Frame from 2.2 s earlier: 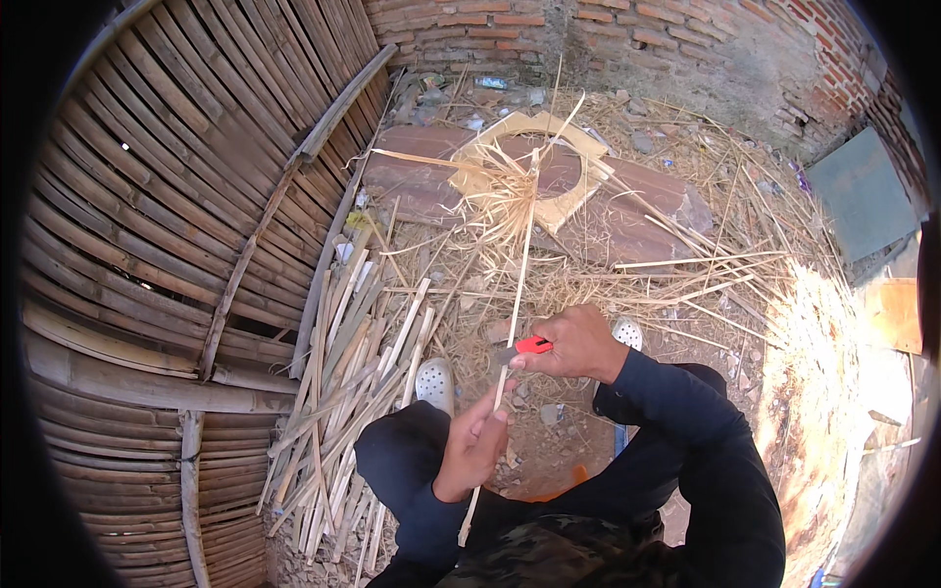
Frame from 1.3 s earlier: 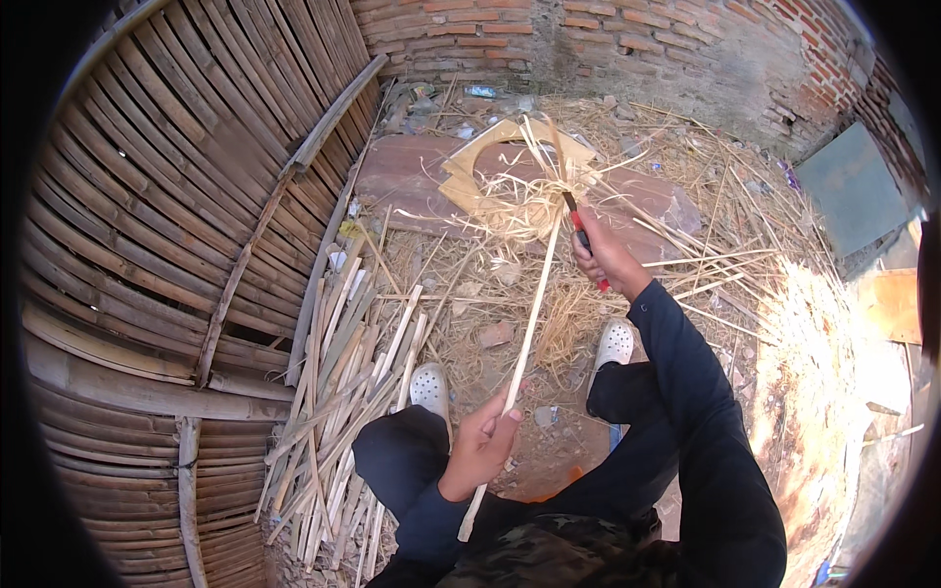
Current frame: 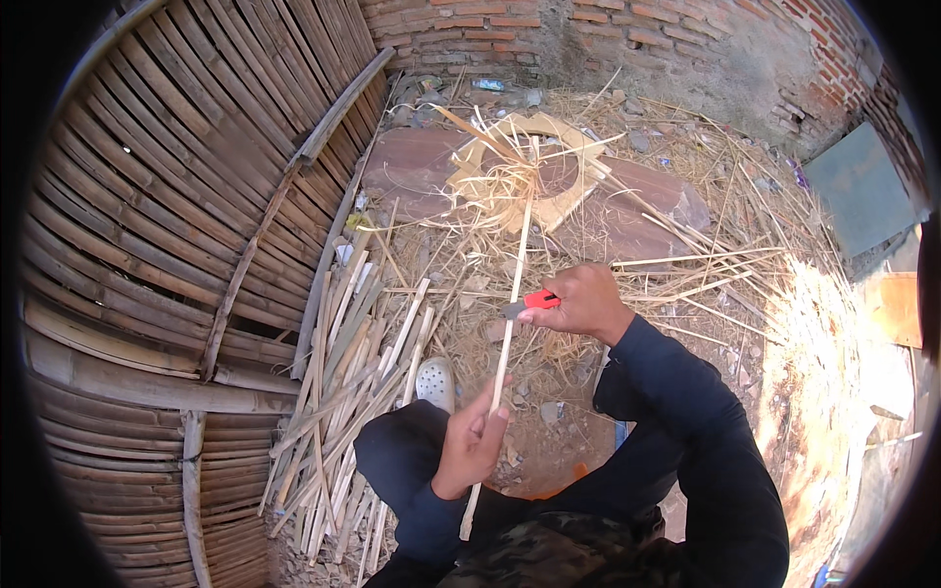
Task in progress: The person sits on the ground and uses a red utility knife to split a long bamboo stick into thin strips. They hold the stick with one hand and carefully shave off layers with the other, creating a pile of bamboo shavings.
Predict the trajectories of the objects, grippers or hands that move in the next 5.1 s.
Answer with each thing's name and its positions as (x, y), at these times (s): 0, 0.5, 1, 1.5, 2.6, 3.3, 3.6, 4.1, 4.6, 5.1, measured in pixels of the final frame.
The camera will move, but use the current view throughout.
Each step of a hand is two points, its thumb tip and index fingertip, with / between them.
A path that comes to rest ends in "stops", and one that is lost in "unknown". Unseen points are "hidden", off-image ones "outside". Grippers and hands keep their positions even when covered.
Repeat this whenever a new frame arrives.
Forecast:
long bamboo stick with curly shavings: (510, 323) (543, 315) (500, 316) (508, 316) (519, 318) (511, 322) (513, 319) (543, 324) (510, 316) (519, 320)
red utility knife: (543, 300) (606, 213) (536, 336) (532, 334) hidden (541, 302) (535, 334) (598, 223) (535, 337) (557, 259)
left hand: (507, 410)/(505, 375) (523, 412)/(525, 376) (506, 403)/(497, 367) (505, 406)/(502, 371) (514, 410)/(512, 373) (506, 415)/(506, 380) (505, 417)/(506, 384) (523, 424)/(528, 388) (512, 403)/(500, 369) (515, 416)/(503, 381)
right hand: (521, 315)/(556, 299) (580, 206)/(600, 230) (517, 352)/(552, 332) (509, 352)/(540, 331) (558, 259)/(580, 275) (521, 321)/(558, 307) (516, 345)/(547, 323) (575, 224)/(603, 230) (517, 348)/(547, 335) (533, 281)/(562, 272)

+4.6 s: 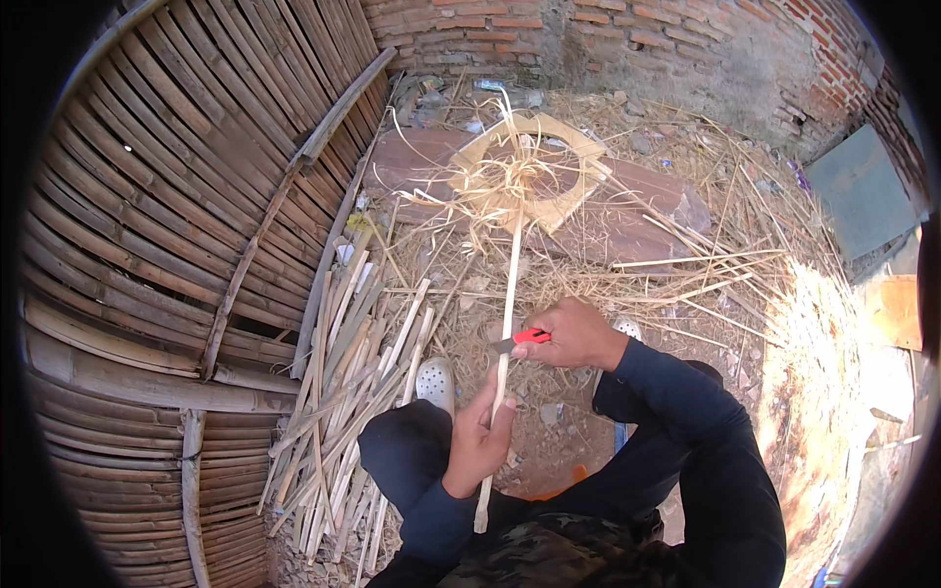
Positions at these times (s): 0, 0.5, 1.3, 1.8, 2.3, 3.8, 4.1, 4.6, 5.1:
long bamboo stick with curly shavings: (509, 316) (518, 320) (551, 321) (510, 320) (513, 322) (520, 330) (515, 323) (533, 324) (520, 317)
red utility knife: (534, 337) (556, 259) (596, 214) (541, 321) (535, 338) (559, 273) (538, 330) (573, 265) (544, 315)
left hand: (511, 403)/(498, 369) (514, 416)/(502, 380) (539, 422)/(531, 383) (512, 409)/(500, 372) (512, 416)/(503, 383) (511, 417)/(507, 379) (510, 418)/(501, 379) (518, 427)/(512, 391) (512, 420)/(505, 384)
right hand: (516, 348)/(546, 335) (532, 281)/(561, 272) (575, 215)/(601, 226) (522, 344)/(552, 321) (514, 352)/(544, 330) (531, 299)/(565, 292) (515, 352)/(552, 328) (548, 281)/(578, 274) (526, 320)/(559, 313)

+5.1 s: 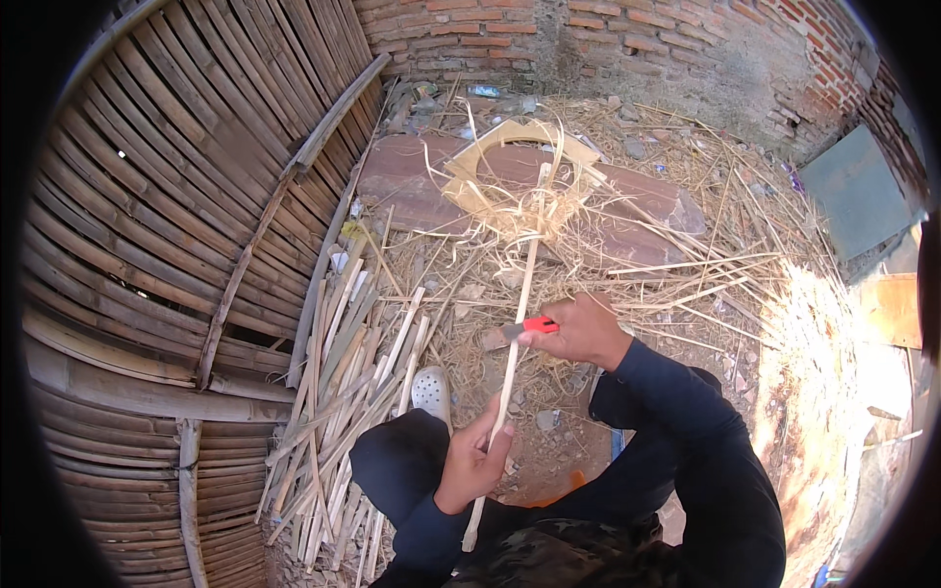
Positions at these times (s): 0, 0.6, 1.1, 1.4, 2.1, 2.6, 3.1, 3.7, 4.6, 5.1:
long bamboo stick with curly shavings: (518, 328) (502, 337) (500, 339) (522, 334) (512, 346) (543, 346) (492, 335) (507, 235) (523, 246) (518, 275)
red utility knife: (541, 325) (524, 343) (524, 355) (560, 269) (549, 269) (598, 247) (637, 272) (592, 276) (554, 260) (552, 272)
left hand: (509, 430)/(502, 394) (492, 424)/(488, 387) (488, 425)/(487, 387) (498, 434)/(502, 397) (500, 416)/(500, 380) (509, 446)/(515, 414) (474, 412)/(470, 378) (543, 289)/(533, 259) (523, 305)/(529, 301) (514, 342)/(519, 310)
right hand: (523, 331)/(556, 322) (504, 366)/(542, 346) (502, 378)/(538, 356) (535, 287)/(558, 286) (527, 291)/(553, 283) (578, 243)/(589, 250) (635, 282)/(644, 303) (562, 286)/(565, 287) (518, 274)/(524, 290) (530, 278)/(563, 276)

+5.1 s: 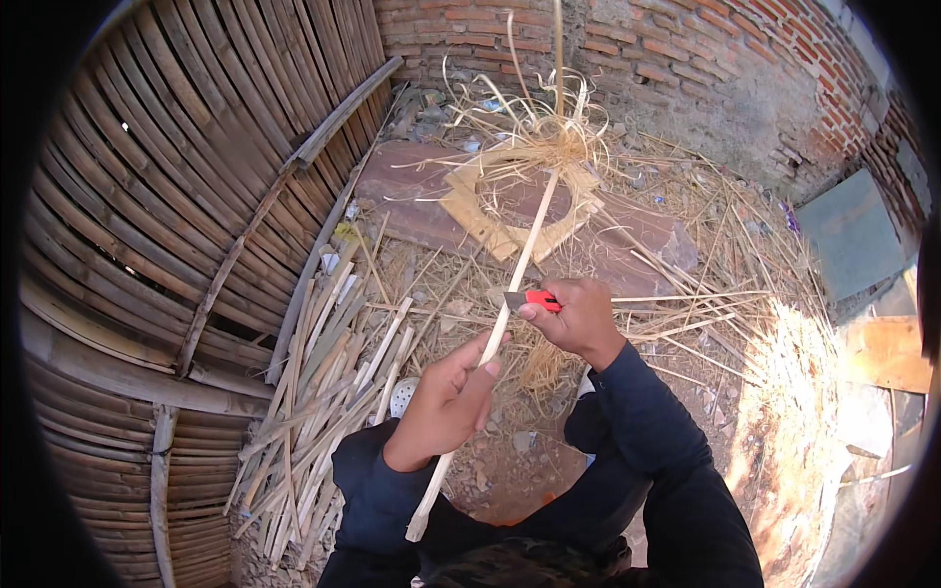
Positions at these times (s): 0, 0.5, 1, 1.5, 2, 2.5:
left hand: (499, 369)/(506, 336) (480, 370)/(503, 354) (486, 384)/(504, 366) (494, 393)/(508, 371) (498, 402)/(512, 380) (497, 404)/(502, 364)

